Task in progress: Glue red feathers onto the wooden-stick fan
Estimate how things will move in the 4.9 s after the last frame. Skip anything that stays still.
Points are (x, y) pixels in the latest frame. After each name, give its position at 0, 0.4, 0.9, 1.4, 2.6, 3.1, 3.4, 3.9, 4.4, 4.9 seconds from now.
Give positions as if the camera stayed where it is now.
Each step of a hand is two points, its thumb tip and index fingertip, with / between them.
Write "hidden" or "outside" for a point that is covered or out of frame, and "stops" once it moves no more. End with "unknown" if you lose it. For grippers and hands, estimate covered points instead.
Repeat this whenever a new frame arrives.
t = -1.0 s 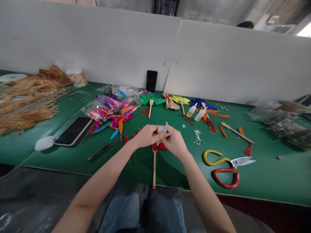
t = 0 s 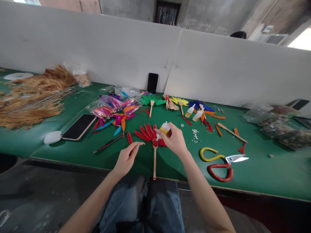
small glue bottle with yellow label: (164, 130) (165, 129) (161, 134) (162, 134) (162, 133) (159, 133) (160, 132) (162, 132) (174, 125) (192, 123)
right hand: (158, 129)/(168, 134) (158, 128)/(168, 133) (154, 134)/(164, 138) (154, 134)/(166, 138) (154, 133)/(165, 138) (153, 133)/(164, 137) (154, 132)/(165, 137) (154, 132)/(165, 137) (171, 122)/(172, 126) (195, 129)/(188, 127)

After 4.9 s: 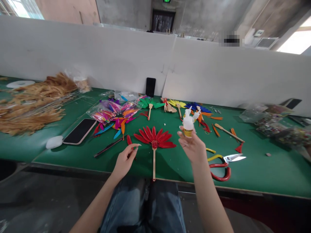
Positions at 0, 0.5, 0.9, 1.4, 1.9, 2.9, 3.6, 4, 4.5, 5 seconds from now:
small glue bottle with yellow label: (188, 125) (203, 124) (182, 123) (176, 125) stops
short red feather: (129, 140) (129, 140) (129, 140) (129, 136) (130, 131) hidden (154, 151) stops
left hand: (138, 150)/(139, 147) (137, 149)/(139, 147) (135, 144)/(130, 132) (130, 149)/(133, 135) (135, 138)/(133, 122) (148, 149)/(154, 146) (152, 152)/(159, 146) (154, 153)/(159, 146) stops
right hand: (191, 130)/(185, 128) (204, 127)/(197, 124) (174, 126)/(180, 123) (170, 129)/(176, 123) (189, 127)/(191, 125) (171, 141)/(171, 143) (171, 138)/(173, 141) (171, 137)/(173, 140) (173, 139)/(169, 139) (173, 139)/(169, 141)

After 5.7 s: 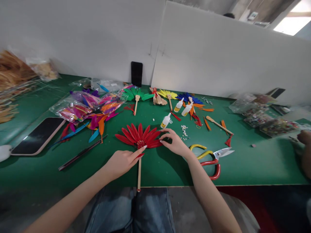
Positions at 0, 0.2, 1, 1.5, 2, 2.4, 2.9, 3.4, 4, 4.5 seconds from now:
right hand: (162, 141)/(160, 142) (162, 141)/(160, 141) (162, 140)/(160, 140) (161, 139)/(159, 139) (162, 134)/(162, 136) (157, 129)/(160, 133) (158, 130)/(161, 134) (160, 133)/(162, 136) (159, 129)/(161, 136) (157, 132)/(158, 134)

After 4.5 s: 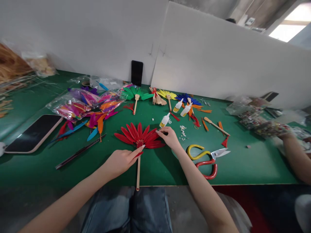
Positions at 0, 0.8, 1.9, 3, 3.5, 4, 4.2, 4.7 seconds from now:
short red feather: (139, 154) hidden (138, 125) (139, 133) stops
left hand: (138, 156)/(143, 147) (130, 143)/(135, 137) (145, 131)/(135, 133) (150, 130)/(139, 130) (146, 124)/(144, 124) stops
right hand: (157, 132)/(157, 133) (163, 130)/(160, 129) (140, 148)/(139, 151) (132, 168)/(139, 144) (133, 166)/(139, 144) (134, 165)/(139, 144) (136, 163)/(139, 144) unknown

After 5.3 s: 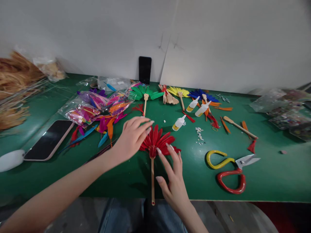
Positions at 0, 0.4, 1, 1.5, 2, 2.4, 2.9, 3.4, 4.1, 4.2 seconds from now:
clear plastic bag of colorful feathers: (107, 106) (107, 106) (107, 106) (107, 106) (107, 106) (107, 106) (107, 106) (111, 107) (155, 123) (160, 129)
left hand: (148, 131)/(154, 123) (152, 173)/(155, 150) (155, 173)/(156, 150) (155, 174)/(157, 152) (116, 146)/(117, 135) (105, 136)/(101, 129) (86, 123)/(82, 116) (114, 101)/(111, 98) (136, 152)/(131, 139) (136, 156)/(129, 135)
right hand: (156, 174)/(159, 152) (167, 174)/(168, 159) (167, 174)/(169, 159) (167, 174)/(168, 159) (173, 176)/(172, 165) (177, 139)/(175, 137) (160, 124)/(158, 126) (168, 123)/(162, 124) (161, 142)/(152, 139) (163, 144)/(155, 142)

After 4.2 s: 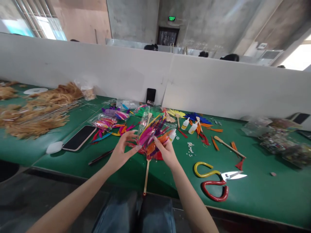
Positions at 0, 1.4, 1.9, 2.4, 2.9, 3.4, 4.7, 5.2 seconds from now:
clear plastic bag of colorful feathers: (155, 133) (147, 159) (146, 158) (130, 142) (124, 147) (127, 148) (131, 143) (123, 139)
long red feather: hidden hidden (134, 131) (129, 114) (119, 109) (94, 128) (78, 141) hidden
left hand: (138, 146)/(135, 133) (143, 138)/(146, 133) (126, 109)/(130, 106) (110, 100)/(112, 101) (114, 101)/(116, 99) (117, 111)/(119, 114) (119, 124)/(116, 129) (116, 121)/(116, 126)
right hand: (154, 137)/(150, 139) (147, 161)/(145, 158) (146, 162)/(146, 160) (130, 143)/(132, 139) (122, 148)/(123, 142) (128, 151)/(127, 145) (133, 151)/(132, 140) (133, 120)/(129, 120)

